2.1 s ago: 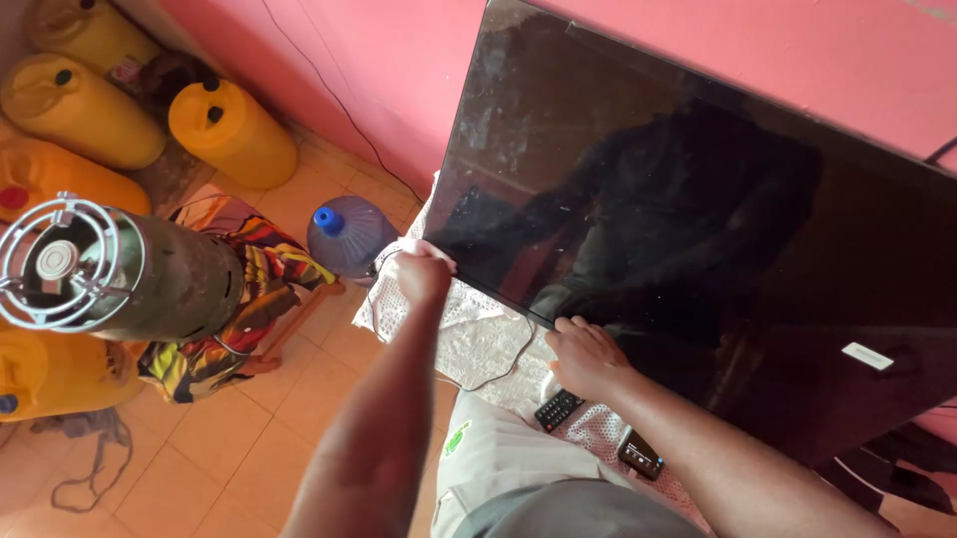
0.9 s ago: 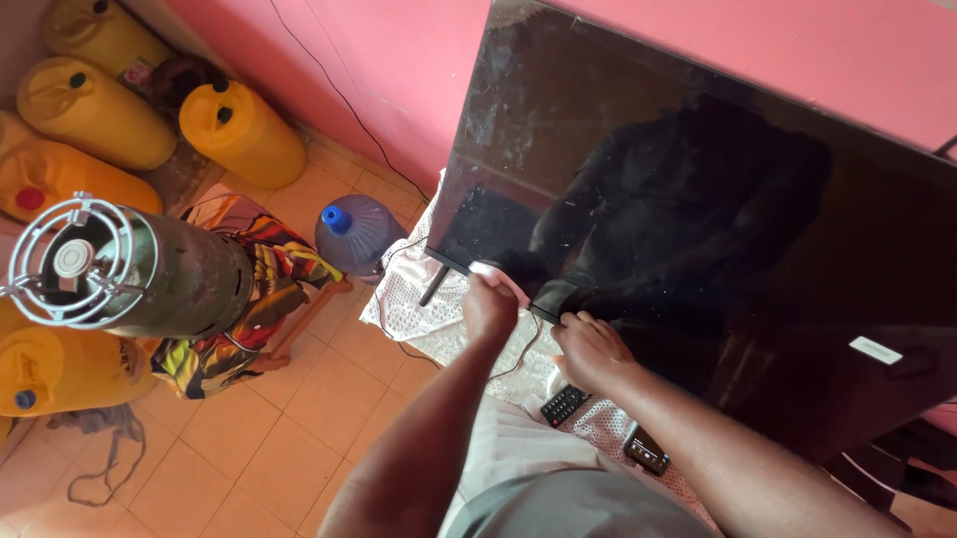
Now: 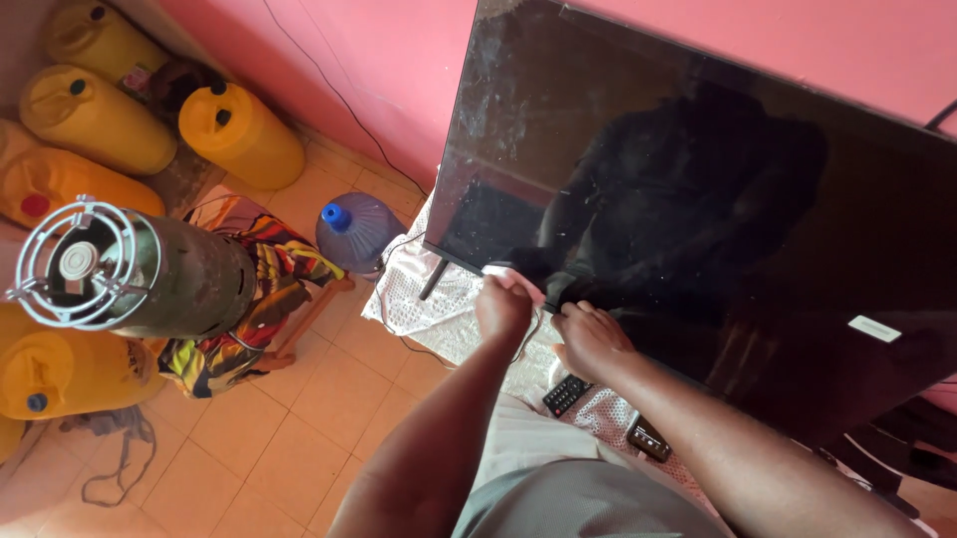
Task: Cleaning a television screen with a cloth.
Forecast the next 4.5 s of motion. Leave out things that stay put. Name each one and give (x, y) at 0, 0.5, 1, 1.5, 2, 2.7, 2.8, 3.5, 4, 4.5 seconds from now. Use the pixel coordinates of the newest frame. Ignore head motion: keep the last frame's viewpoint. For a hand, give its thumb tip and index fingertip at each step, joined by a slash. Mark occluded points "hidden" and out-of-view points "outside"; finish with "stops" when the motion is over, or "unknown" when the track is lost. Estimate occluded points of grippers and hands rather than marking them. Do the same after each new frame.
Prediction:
small pale pink cloth: (513, 279) (512, 278) (515, 282) (544, 297) (562, 305) (581, 309) (565, 302) (548, 295) (573, 314) (581, 303)
left hand: (512, 278)/(505, 286) (517, 286)/(515, 297) (495, 270)/(504, 280) (495, 270)/(496, 274) (512, 283)/(495, 271) (516, 301)/(494, 272) (522, 306)/(502, 276) (525, 299)/(516, 281) (523, 299)/(504, 278) (544, 311)/(530, 285)
right hand: (557, 349)/(558, 330) (533, 328)/(515, 285) (518, 294)/(521, 290) (575, 328)/(549, 305) (568, 319)/(565, 311) (582, 312)/(586, 330) (571, 306)/(569, 320) (547, 295)/(543, 290) (577, 331)/(571, 318) (584, 321)/(572, 310)

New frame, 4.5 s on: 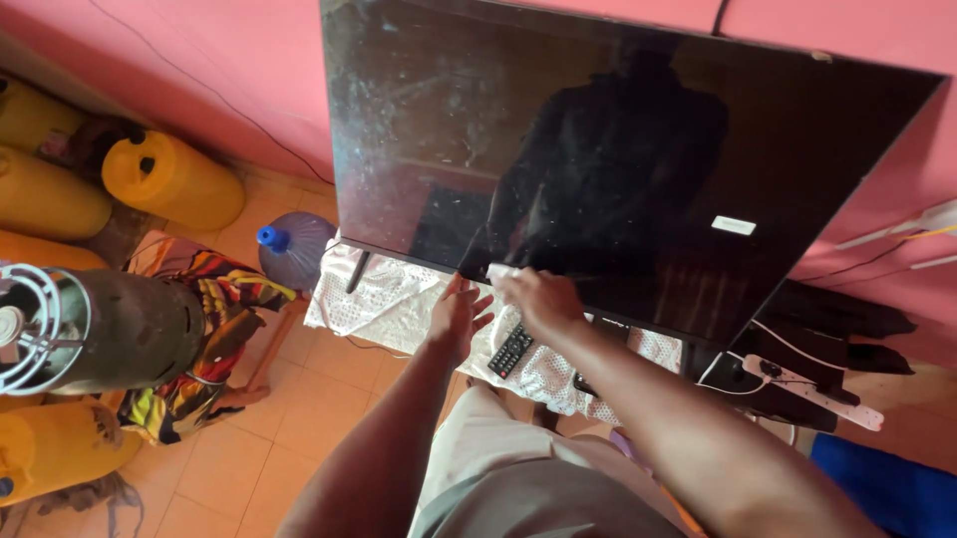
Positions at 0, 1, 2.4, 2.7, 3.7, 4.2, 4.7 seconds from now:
small pale pink cloth: (502, 275) (642, 308) (715, 323) (626, 305) (586, 291) (693, 327) (599, 300)
left hand: (475, 290)/(461, 269) (510, 275)/(466, 267) (508, 265)/(510, 269) (509, 265)/(510, 268) (495, 258)/(503, 272) (487, 252)/(496, 275) (487, 266)/(489, 278)
right hand: (509, 292)/(497, 283) (657, 325)/(645, 307) (719, 340)/(723, 318) (640, 322)/(621, 304) (598, 308)/(589, 297) (702, 343)/(699, 327) (612, 317)/(605, 307)

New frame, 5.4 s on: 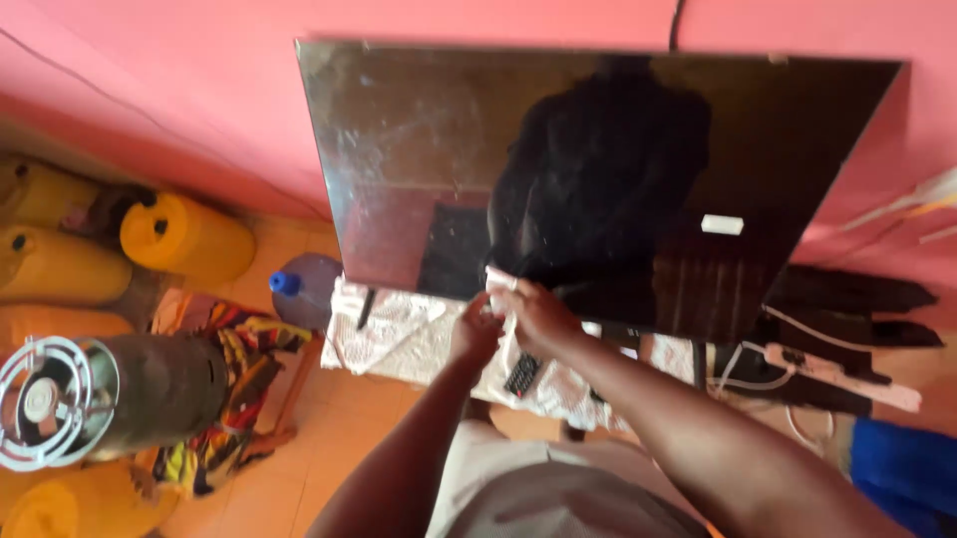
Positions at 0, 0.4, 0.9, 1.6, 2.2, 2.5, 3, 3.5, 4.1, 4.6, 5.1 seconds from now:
small pale pink cloth: (499, 281) (485, 284) (483, 274) (491, 263) (486, 265) (506, 308) stops
left hand: (502, 310)/(494, 290) (491, 310)/(485, 298) (487, 336)/(455, 302) (484, 336)/(461, 309) (482, 332)/(462, 313) (484, 328)/(460, 288) (498, 322)/(484, 268) (494, 325)/(489, 273) (486, 316)/(487, 266) (482, 325)/(488, 272) (482, 315)/(482, 262)
right hand: (512, 310)/(496, 300) (503, 310)/(486, 294) (505, 301)/(485, 271) (510, 287)/(495, 260) (515, 293)/(490, 264) (531, 326)/(510, 309) stops

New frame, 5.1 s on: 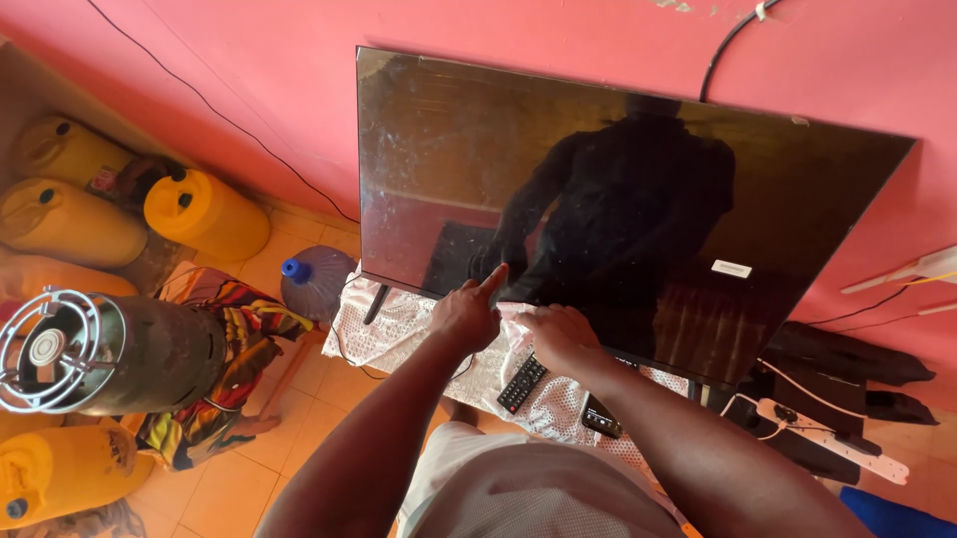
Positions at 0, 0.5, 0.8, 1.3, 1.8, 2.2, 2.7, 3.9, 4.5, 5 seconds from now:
small pale pink cloth: (514, 311) (516, 311) (516, 310) (513, 311) (516, 309) (509, 311) (504, 283) (485, 284) (467, 271) (460, 293)
left hand: (496, 314)/(503, 263) (490, 321)/(506, 274) (491, 319)/(506, 272) (485, 322)/(510, 277) (489, 324)/(512, 280) (483, 324)/(486, 288) (474, 336)/(452, 291) (476, 339)/(464, 310) stops
right hand: (542, 335)/(518, 316) (542, 337)/(516, 313) (542, 337)/(517, 314) (543, 335)/(516, 314) (543, 334)/(516, 312) (538, 334)/(510, 309) (522, 298)/(507, 284) (499, 286)/(496, 273) (493, 288)/(470, 261) (480, 304)/(463, 286)

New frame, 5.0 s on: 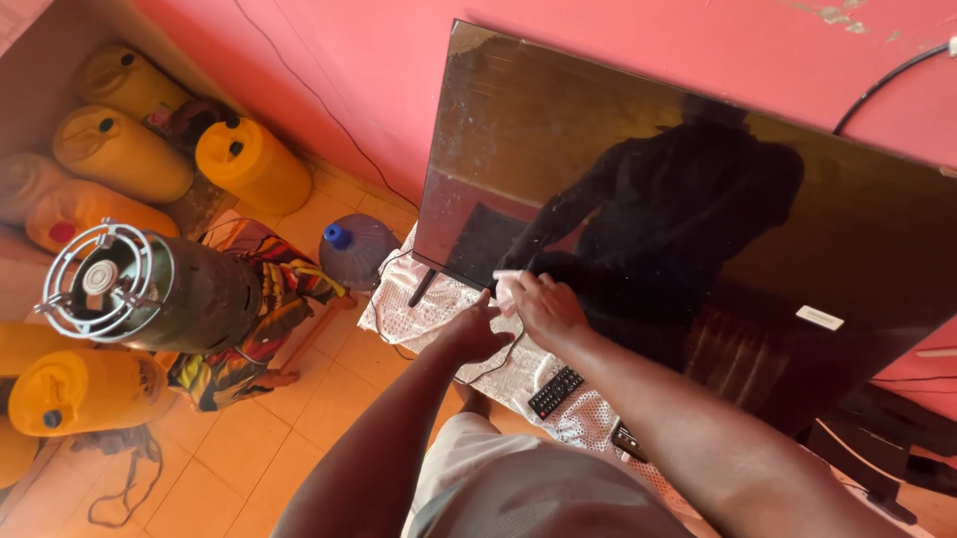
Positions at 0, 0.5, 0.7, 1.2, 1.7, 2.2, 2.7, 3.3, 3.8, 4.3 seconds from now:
small pale pink cloth: (507, 287) (509, 297) (507, 295) (509, 298) (509, 302) (511, 295) (528, 237) (526, 278) stops
right hand: (526, 302)/(510, 281) (535, 311)/(516, 288) (537, 314)/(514, 288) (532, 313)/(511, 294) (531, 309)/(509, 297) (516, 304)/(513, 286) (535, 238)/(525, 233) (544, 285)/(532, 270) (549, 279)/(530, 251) (545, 283)/(533, 247)

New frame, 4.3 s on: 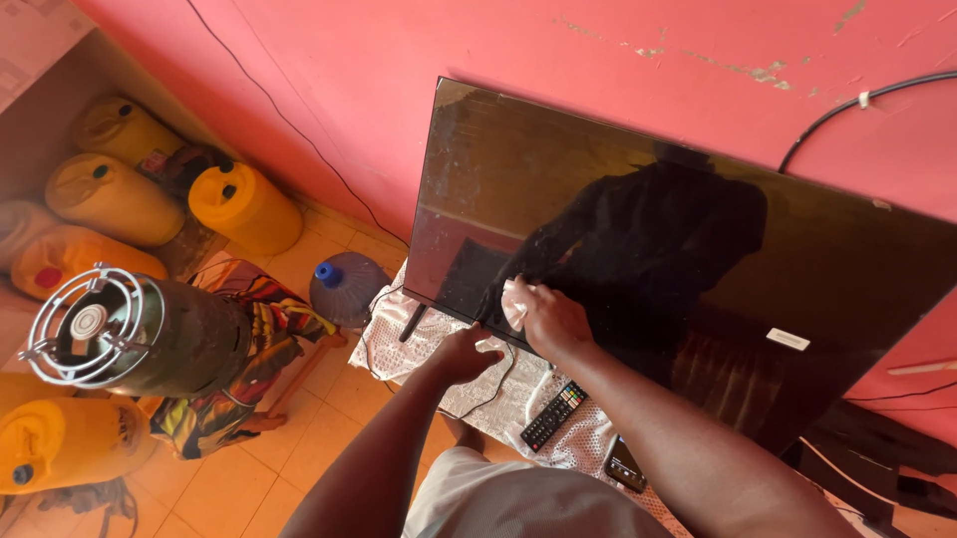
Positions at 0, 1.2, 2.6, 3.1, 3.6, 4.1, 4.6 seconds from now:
small pale pink cloth: (514, 302) (512, 302) (540, 237) (526, 269) stops
right hand: (531, 313)/(518, 278) (531, 310)/(511, 281) (552, 246)/(550, 230) (540, 272)/(539, 239) stops

